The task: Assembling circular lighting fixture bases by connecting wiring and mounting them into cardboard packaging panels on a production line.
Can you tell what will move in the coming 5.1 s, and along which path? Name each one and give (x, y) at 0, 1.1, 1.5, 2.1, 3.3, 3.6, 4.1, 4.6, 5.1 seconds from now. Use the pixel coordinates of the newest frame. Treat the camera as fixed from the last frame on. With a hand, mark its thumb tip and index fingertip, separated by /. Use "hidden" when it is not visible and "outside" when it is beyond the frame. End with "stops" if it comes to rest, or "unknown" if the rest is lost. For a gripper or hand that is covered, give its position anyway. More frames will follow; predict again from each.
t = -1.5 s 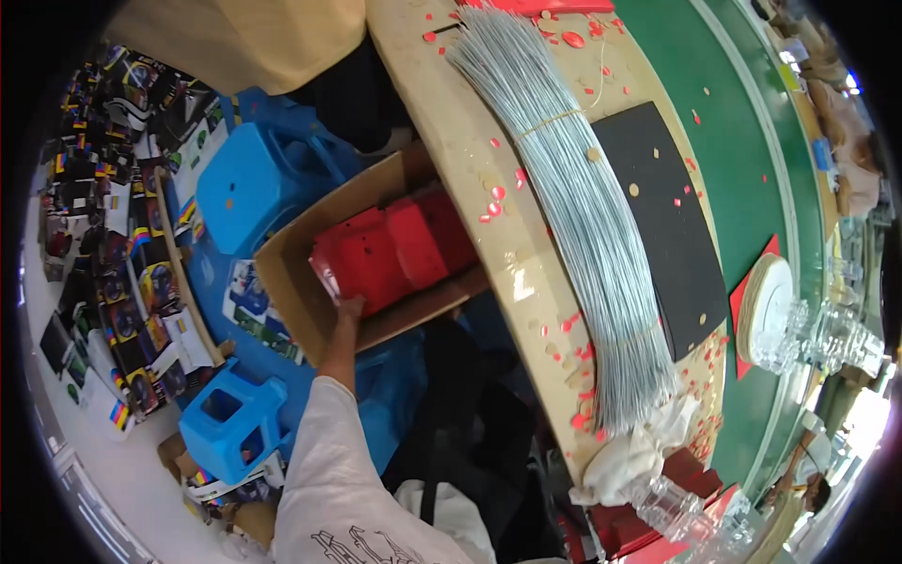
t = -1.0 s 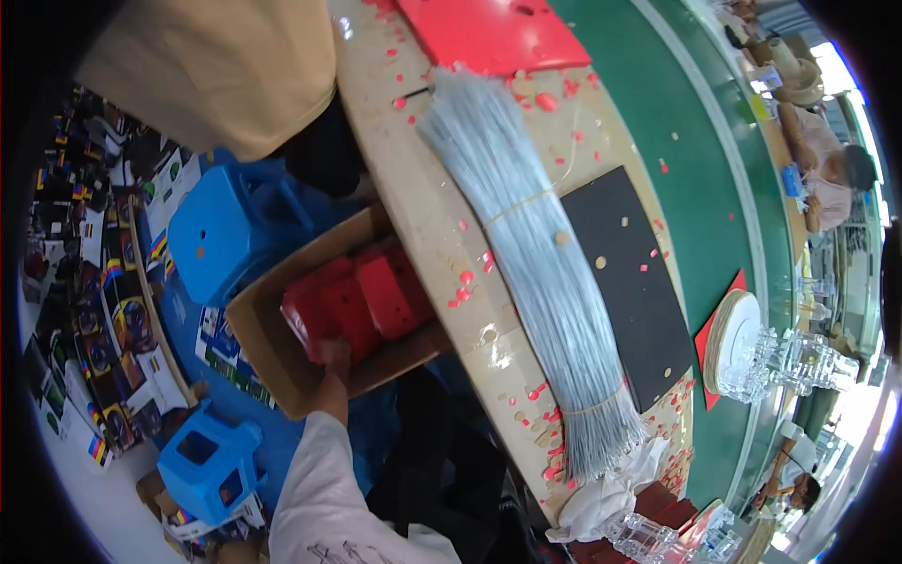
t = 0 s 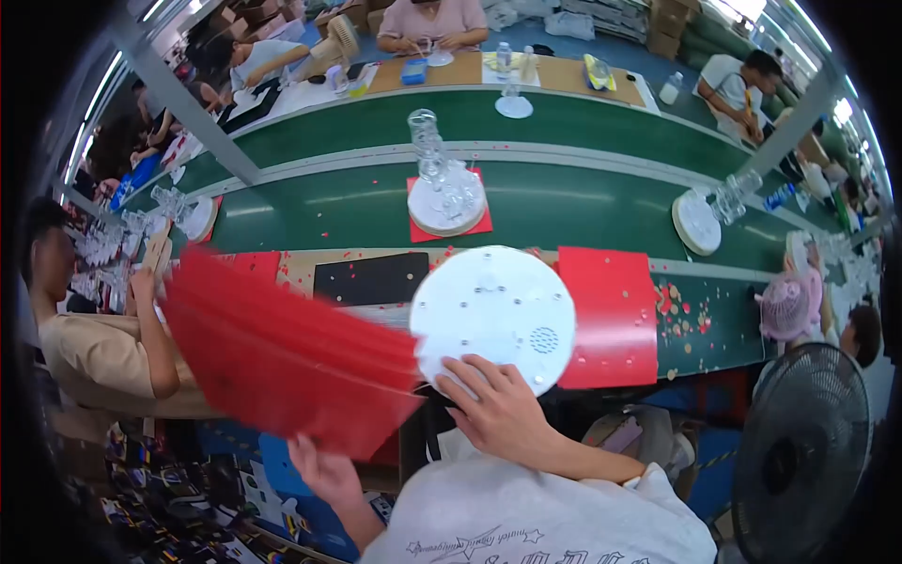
stack of red cardboard panels: (289, 352) (526, 263) (700, 305) (676, 329) (660, 333) (664, 334) (683, 345) stops
round white lamp base with clear ornament: (492, 321) (531, 392) (518, 348) (518, 343) (513, 328) (517, 325) (517, 326) hidden hidden
red and brown cardboard panel with holes: hidden hidden hidden hidden hidden (668, 333) (757, 275) (523, 324) (516, 329)
left hand: (304, 441)/(291, 418) (449, 317)/(453, 295) (450, 318)/(462, 310) (467, 323)/(481, 320) (440, 371)/(450, 403) (442, 369)/(453, 399) (461, 377)/(468, 405) (430, 372)/(468, 382) (457, 345)/(421, 301)
right hand: (457, 412)/(446, 380) (588, 316)/(587, 295) (708, 343)/(709, 339) (663, 353)/(681, 341) (624, 343)/(660, 328) (633, 345)/(664, 328) (762, 372)/(760, 364) (590, 347)/(601, 313) (580, 356)/(600, 321)

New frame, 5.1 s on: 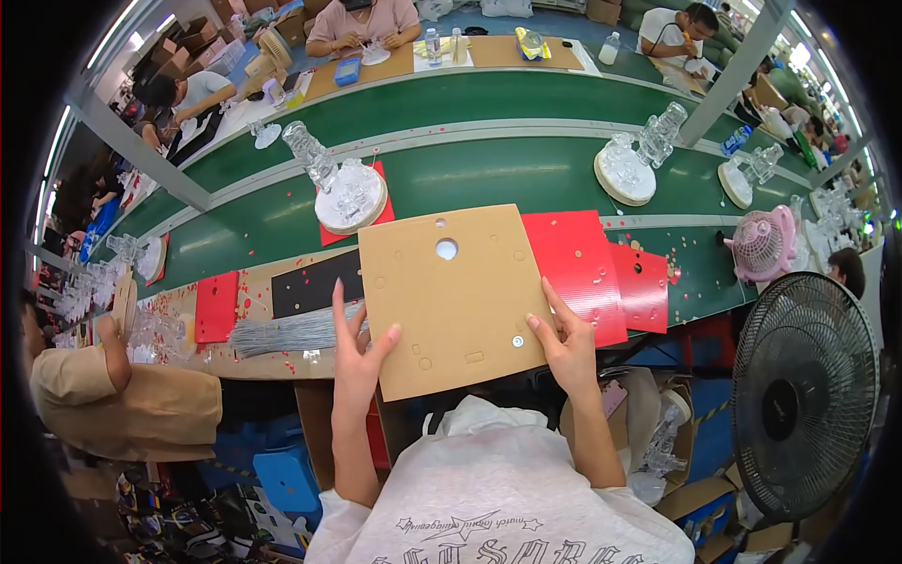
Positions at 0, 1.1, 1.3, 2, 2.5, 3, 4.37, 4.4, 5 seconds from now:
red and brown cardboard panel with holes: (454, 300) (451, 311) (451, 304) (453, 305) (453, 307) (456, 308) (454, 277) (453, 277) (450, 284)
left hand: (394, 326)/(355, 289) (401, 306)/(384, 260) (399, 304)/(386, 259) (398, 299)/(387, 255) (399, 302)/(387, 257) (443, 391)/(411, 307) (421, 316)/(433, 275) (419, 318)/(432, 277) (407, 341)/(449, 299)
right hand: (529, 319)/(545, 279) (491, 287)/(494, 243) (519, 272)/(520, 246) (507, 260)/(509, 243) (520, 284)/(522, 247) (511, 295)/(515, 259) (408, 358)/(402, 334) (408, 358)/(403, 334) (477, 388)/(480, 384)

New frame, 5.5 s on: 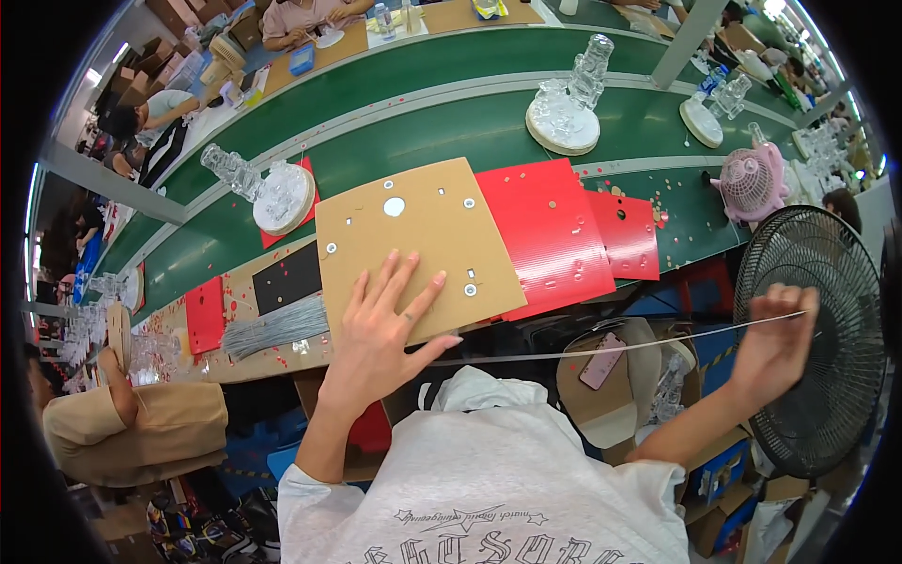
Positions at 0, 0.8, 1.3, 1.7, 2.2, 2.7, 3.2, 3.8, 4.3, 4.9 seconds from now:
red and brown cardboard panel with holes: (414, 257) (414, 258) (418, 257) (424, 256) (425, 253) (429, 250) (446, 249) (464, 248) (474, 238) (484, 244)
thin silver wire tie: (620, 348) (604, 247) (620, 230) (624, 235) (625, 245) (627, 238) (642, 226) (643, 232) (629, 228) (586, 250)
left hand: (439, 329)/(443, 277) (429, 314)/(446, 282) (460, 332)/(470, 282) (462, 343)/(481, 289) (464, 343)/(483, 286) (468, 338)/(484, 287) (484, 334)/(502, 287) (499, 334)/(518, 283) (507, 276)/(499, 266) (458, 283)/(457, 284)
right hand: (804, 310)/(797, 302) (511, 277)/(490, 269) (527, 280)/(495, 271) (528, 292)/(502, 270) (533, 288)/(503, 270) (530, 289)/(506, 270) (549, 285)/(527, 270) (561, 285)/(540, 270) (557, 280)/(542, 262) (540, 317)/(539, 249)

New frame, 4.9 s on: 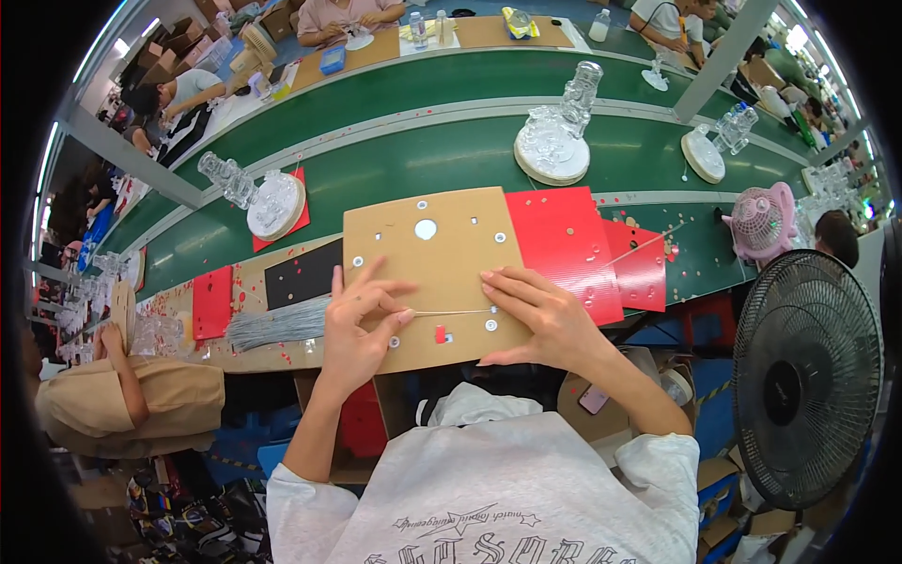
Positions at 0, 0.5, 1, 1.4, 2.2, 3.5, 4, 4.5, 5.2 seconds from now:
red and brown cardboard panel with holes: (435, 278) (447, 277) (458, 277) (467, 276) (478, 270) (497, 266) (506, 261) (511, 280) (521, 298)
thin silver wire tie: (543, 293) (540, 293) (551, 289) (566, 287) (583, 282) (591, 275) (595, 274) (589, 302) (613, 299)
left hand: (405, 314)/(404, 315) (388, 306)/(372, 277) (416, 334)/(366, 272) (430, 337)/(377, 273) (441, 333)/(412, 270) (456, 326)/(419, 259) (453, 318)/(449, 303) (451, 308)/(449, 284) (520, 320)/(550, 275)
right hand: (488, 357)/(492, 288) (455, 313)/(430, 303) (471, 330)/(433, 321) (488, 337)/(447, 323) (498, 334)/(466, 316) (515, 319)/(491, 304) (513, 334)/(500, 303) (513, 379)/(487, 330) (695, 178)/(688, 155)

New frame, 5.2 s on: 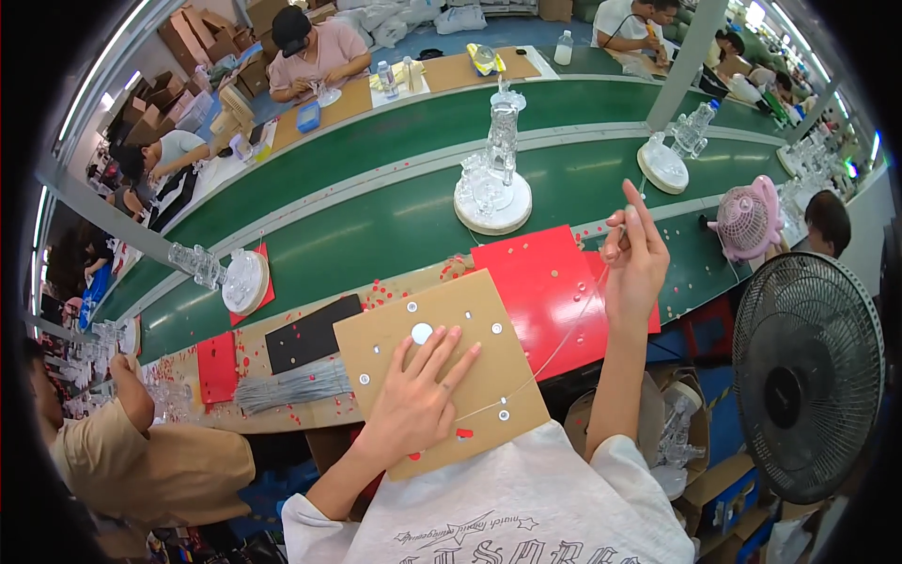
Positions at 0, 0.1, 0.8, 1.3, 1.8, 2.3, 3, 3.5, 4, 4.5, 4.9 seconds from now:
red and brown cardboard panel with holes: (443, 375) (440, 378) (440, 375) (444, 373) (448, 374) (455, 369) (461, 370) (473, 368) (481, 368) (494, 363) (498, 363)
thin silver wire tie: (543, 367) (535, 373) (550, 383) (553, 379) (559, 375) (555, 378) (541, 384) (552, 382) (560, 374) (571, 370) (574, 369)
left hand: (446, 395)/(471, 349) (446, 390)/(466, 340) (448, 370)/(466, 315) (450, 368)/(465, 327) (455, 373)/(471, 332) (465, 364)/(464, 311) (462, 327)/(454, 318) (419, 325)/(417, 328) (421, 353)/(372, 293) (432, 347)/(402, 289) (437, 344)/(412, 288)
right hand: (629, 214)/(622, 186) (575, 226)/(564, 198) (521, 319)/(499, 311) (525, 317)/(488, 318) (514, 326)/(492, 317) (520, 327)/(503, 314) (515, 345)/(498, 325) (472, 330)/(457, 323) (479, 336)/(448, 327) (490, 342)/(457, 326) (491, 342)/(458, 326)

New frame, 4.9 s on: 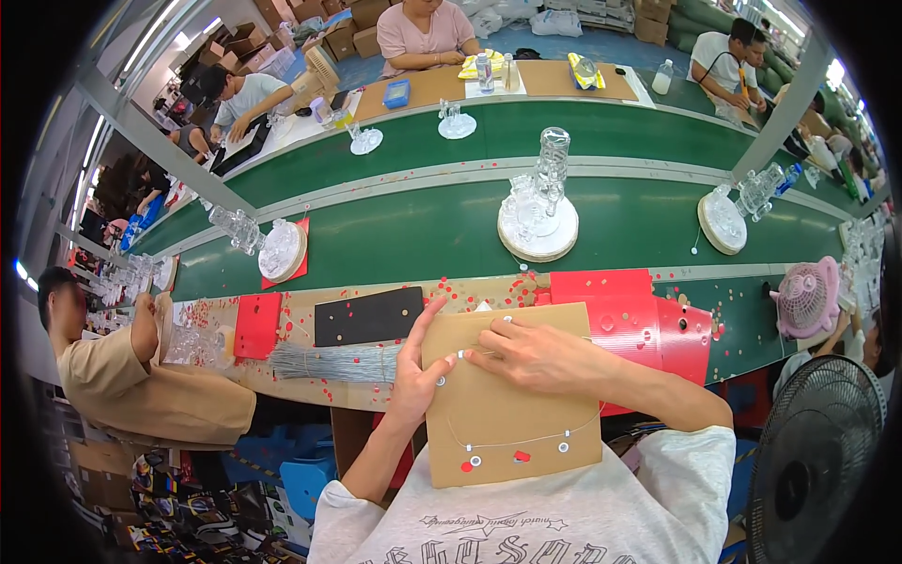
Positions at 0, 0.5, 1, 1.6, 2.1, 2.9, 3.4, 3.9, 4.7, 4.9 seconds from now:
red and brown cardboard panel with holes: (510, 395) (517, 394) (523, 390) (528, 389) (517, 380) (527, 371) (533, 364) (533, 397) (540, 395) (543, 396)
thin silver wire tie: (585, 422) (591, 419) (597, 416) (595, 415) (593, 391) (587, 370) (581, 395) (548, 453) (556, 452) (559, 455)
left hand: (453, 361)/(442, 298) (457, 365)/(439, 295) (466, 362)/(447, 293) (468, 351)/(454, 293) (445, 344)/(446, 348) (453, 345)/(450, 350) (466, 373)/(452, 342) (487, 356)/(479, 348) (498, 362)/(496, 359) (505, 360)/(504, 354)
right hand: (508, 372)/(479, 348) (521, 369)/(500, 347) (522, 364)/(503, 344) (520, 365)/(505, 348) (577, 402)/(597, 372) (582, 398)/(593, 365) (499, 340)/(497, 278) (539, 358)/(544, 311) (542, 341)/(532, 339) (542, 347)/(528, 343)

